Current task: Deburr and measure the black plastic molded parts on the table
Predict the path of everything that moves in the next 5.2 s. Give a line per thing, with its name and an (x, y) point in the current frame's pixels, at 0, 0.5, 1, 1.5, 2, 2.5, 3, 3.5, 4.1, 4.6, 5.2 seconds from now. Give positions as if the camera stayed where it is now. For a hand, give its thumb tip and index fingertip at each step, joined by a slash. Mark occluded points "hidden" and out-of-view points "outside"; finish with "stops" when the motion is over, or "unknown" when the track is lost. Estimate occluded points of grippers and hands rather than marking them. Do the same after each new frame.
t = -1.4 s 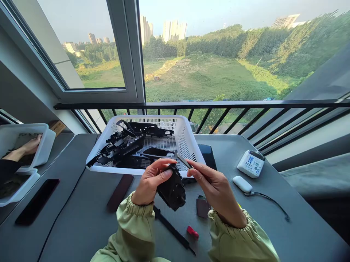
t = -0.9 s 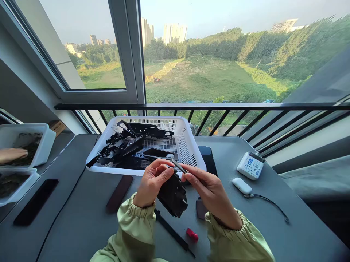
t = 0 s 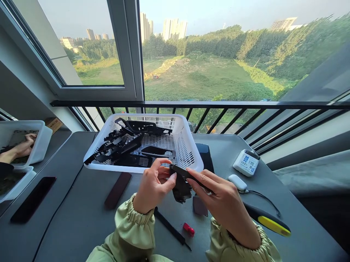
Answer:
black molded plastic part: (181, 187) (181, 186) (187, 198) (180, 192) (178, 195) (176, 191) (179, 186) (178, 187) (179, 188) (185, 198) (183, 203)
metal file with yellow and black handle: (213, 191) (216, 190) (208, 184) (196, 179) (192, 184) (197, 177) (197, 189) (197, 190) (198, 190) (220, 185) (207, 195)
left hand: (178, 175)/(172, 165) (182, 177)/(174, 167) (165, 164)/(165, 166) (158, 158)/(160, 163) (166, 169)/(163, 171) (167, 174)/(165, 171) (176, 183)/(175, 172) (175, 183)/(174, 173) (176, 183)/(173, 174) (176, 178)/(172, 172) (183, 177)/(179, 175)
right hand: (192, 179)/(183, 169) (195, 178)/(186, 168) (195, 177)/(183, 168) (184, 174)/(177, 170) (179, 178)/(174, 177) (187, 172)/(180, 168) (194, 185)/(183, 191) (193, 182)/(187, 194) (196, 184)/(187, 191) (195, 177)/(190, 176) (188, 179)/(180, 178)

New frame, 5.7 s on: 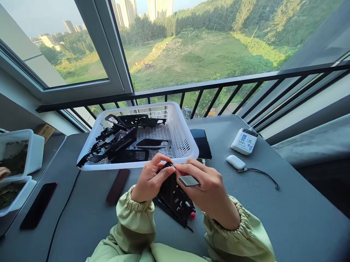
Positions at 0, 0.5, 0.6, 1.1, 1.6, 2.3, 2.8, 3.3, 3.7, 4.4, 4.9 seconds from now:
black molded plastic part: (174, 196) (172, 197) (173, 197) (176, 195) (173, 183) (168, 151) (168, 145) (172, 146) (168, 147) (156, 139) (156, 137)
metal file with yellow and black handle: (194, 182) (194, 181) (195, 180) (198, 179) (191, 174) (230, 174) (202, 160) (197, 166) (193, 167) (184, 160) (193, 170)
left hand: (174, 167)/(172, 166) (175, 168)/(172, 167) (175, 170)/(172, 167) (173, 172)/(172, 168) (175, 170)/(172, 163) (143, 149)/(140, 148) (151, 153)/(143, 148) (162, 161)/(149, 146) (162, 161)/(143, 143) (157, 157)/(144, 149) (159, 157)/(149, 151)
right hand: (177, 169)/(173, 173) (178, 170)/(176, 177) (178, 170)/(177, 178) (181, 171)/(178, 177) (176, 168)/(168, 169) (208, 160)/(199, 172) (184, 150)/(188, 168) (185, 150)/(192, 164) (180, 151)/(185, 168) (185, 159)/(176, 164) (176, 160)/(173, 156)

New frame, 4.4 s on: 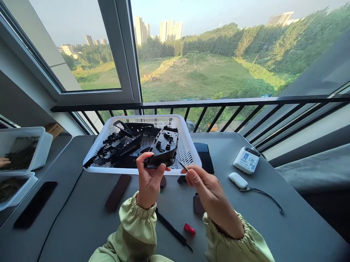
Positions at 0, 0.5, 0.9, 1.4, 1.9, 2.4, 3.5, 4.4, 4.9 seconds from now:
black molded plastic part: (164, 148) (164, 146) (164, 146) (172, 153) (172, 153) (174, 154) (167, 152) (192, 195) (179, 258)
metal file with yellow and black handle: (189, 171) (197, 182) (200, 180) (192, 168) (182, 174) (176, 171) (191, 183) (197, 217) outside
left hand: (164, 165)/(151, 156) (165, 166)/(156, 159) (164, 164)/(152, 157) (158, 160)/(149, 152) (159, 159)/(145, 149) (165, 163)/(157, 151) (159, 162)/(156, 150) (174, 203)/(160, 189) outside/(146, 237)
right hand: (191, 170)/(180, 175) (181, 170)/(178, 166) (182, 169)/(179, 165) (193, 163)/(184, 161) (181, 171)/(174, 167) (176, 170)/(169, 167) (176, 175)/(171, 171) (201, 224)/(184, 204) outside

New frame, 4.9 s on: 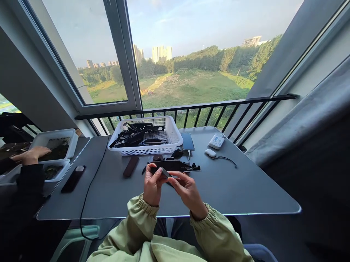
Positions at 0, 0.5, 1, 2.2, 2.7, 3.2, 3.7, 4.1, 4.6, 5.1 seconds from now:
black molded plastic part: (170, 166) (161, 177) (154, 182) (157, 181) (158, 181) (158, 180) (158, 180) (159, 178) (160, 179) (156, 179)
metal file with yellow and black handle: (174, 179) (174, 196) (179, 213) (172, 193) (169, 198) (171, 201) (172, 201) (175, 198) (180, 191) (174, 193)
left hand: (162, 168)/(154, 166) (157, 187)/(150, 183) (157, 201)/(155, 198) (152, 190)/(143, 187) (156, 188)/(144, 186) (155, 194)/(146, 189) (156, 194)/(149, 191) (155, 191)/(146, 187) (155, 184)/(142, 178) (164, 185)/(163, 182)
right hand: (168, 177)/(165, 175) (173, 196)/(173, 194) (168, 209)/(168, 208) (172, 194)/(168, 192) (168, 199)/(165, 195) (168, 199)/(170, 204) (170, 199)/(171, 204) (171, 197)/(171, 200) (179, 189)/(172, 184) (173, 192)/(166, 186)

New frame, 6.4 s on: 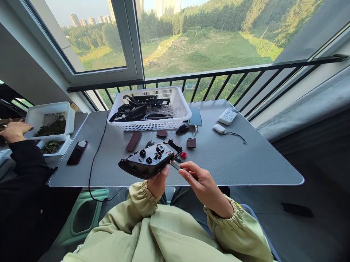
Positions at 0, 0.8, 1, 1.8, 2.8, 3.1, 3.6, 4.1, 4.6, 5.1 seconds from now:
black molded plastic part: (150, 160) (151, 150) (153, 151) (152, 152) (152, 155) (149, 158) (143, 164) (144, 162) (151, 155) (150, 151)
metal file with yellow and black handle: (185, 170) (181, 167) (189, 172) (194, 175) (188, 171) (191, 171) (193, 175) (187, 165) (184, 170) (194, 176)
left hand: (168, 165)/(171, 160) (168, 160)/(163, 152) (168, 159)/(165, 154) (164, 160)/(168, 157) (170, 159)/(168, 157) (171, 161)/(170, 153) (168, 164)/(169, 154) (166, 163)/(167, 153) (170, 160)/(166, 153) (166, 155)/(165, 161)
right hand: (179, 169)/(177, 171) (179, 166)/(174, 160) (178, 167)/(173, 161) (180, 166)/(176, 158) (179, 169)/(174, 162) (181, 165)/(177, 159) (178, 167)/(178, 167) (183, 165)/(181, 160) (178, 168)/(173, 164) (179, 169)/(175, 165)

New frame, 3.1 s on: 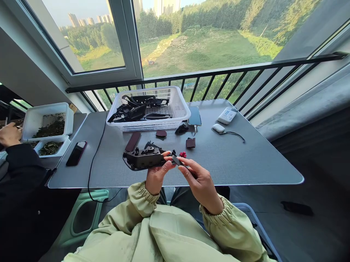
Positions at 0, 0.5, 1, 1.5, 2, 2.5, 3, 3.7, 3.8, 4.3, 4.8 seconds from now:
black molded plastic part: (148, 159) (142, 165) (143, 162) (150, 155) (149, 152) (149, 150) (151, 151) (155, 151) (155, 152) (148, 151) (149, 152)
metal file with yellow and black handle: (190, 171) (192, 175) (186, 166) (183, 171) (193, 177) (192, 179) (194, 176) (177, 170) (177, 170) (190, 181) (193, 178)
left hand: (170, 161)/(169, 153) (167, 165)/(168, 154) (164, 163)/(166, 153) (169, 160)/(165, 153) (164, 156)/(164, 162) (167, 156)/(168, 164) (170, 159)/(165, 160) (173, 166)/(165, 157) (172, 164)/(165, 157) (163, 156)/(159, 155) (167, 162)/(159, 154)
right hand: (180, 166)/(176, 159) (177, 168)/(177, 167) (182, 165)/(180, 160) (177, 169)/(172, 165) (178, 170)/(174, 165) (178, 169)/(174, 164) (179, 167)/(175, 163) (177, 170)/(169, 166) (176, 171)/(168, 167) (177, 173)/(171, 167) (179, 170)/(174, 164)

